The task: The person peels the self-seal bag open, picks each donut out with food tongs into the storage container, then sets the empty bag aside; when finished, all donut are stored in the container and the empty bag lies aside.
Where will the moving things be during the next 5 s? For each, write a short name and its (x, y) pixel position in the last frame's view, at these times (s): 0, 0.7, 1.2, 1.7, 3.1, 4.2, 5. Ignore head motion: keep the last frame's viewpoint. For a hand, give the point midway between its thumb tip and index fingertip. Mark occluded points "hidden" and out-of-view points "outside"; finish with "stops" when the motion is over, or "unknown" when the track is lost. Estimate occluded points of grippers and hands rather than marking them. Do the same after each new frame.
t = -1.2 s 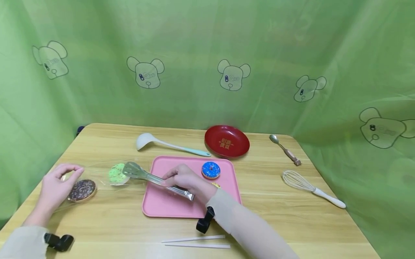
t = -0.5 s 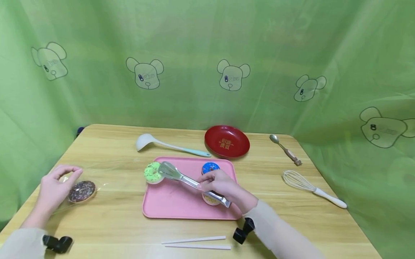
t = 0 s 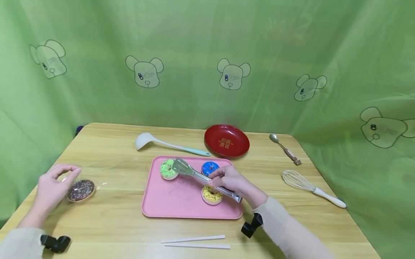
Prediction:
metal food tongs: (206, 179) (210, 175) (200, 173) (175, 178) (125, 182) (119, 184) (123, 185)
right hand: (219, 179) (223, 175) (215, 174) (190, 178) (143, 181) (136, 184) (139, 184)

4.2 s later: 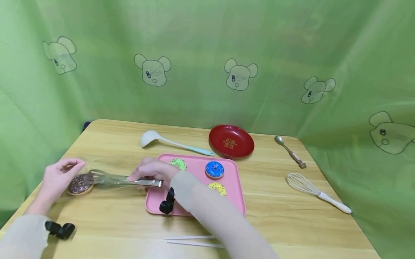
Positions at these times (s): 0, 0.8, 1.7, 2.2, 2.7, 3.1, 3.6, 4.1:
metal food tongs: (124, 181) (128, 182) (162, 175) (193, 179) (217, 195) (218, 205) (225, 202) (249, 193)
chocolate sprinkled donut: (80, 184) (84, 184) (118, 170) (148, 167) (172, 183) (173, 194) stops
left hand: (98, 163) (95, 162) (95, 161) (94, 159) (93, 156) (94, 157) (98, 162) (104, 167)
right hand: (141, 181) (144, 181) (178, 176) (208, 178) (231, 196) (231, 204) (239, 201) (262, 194)

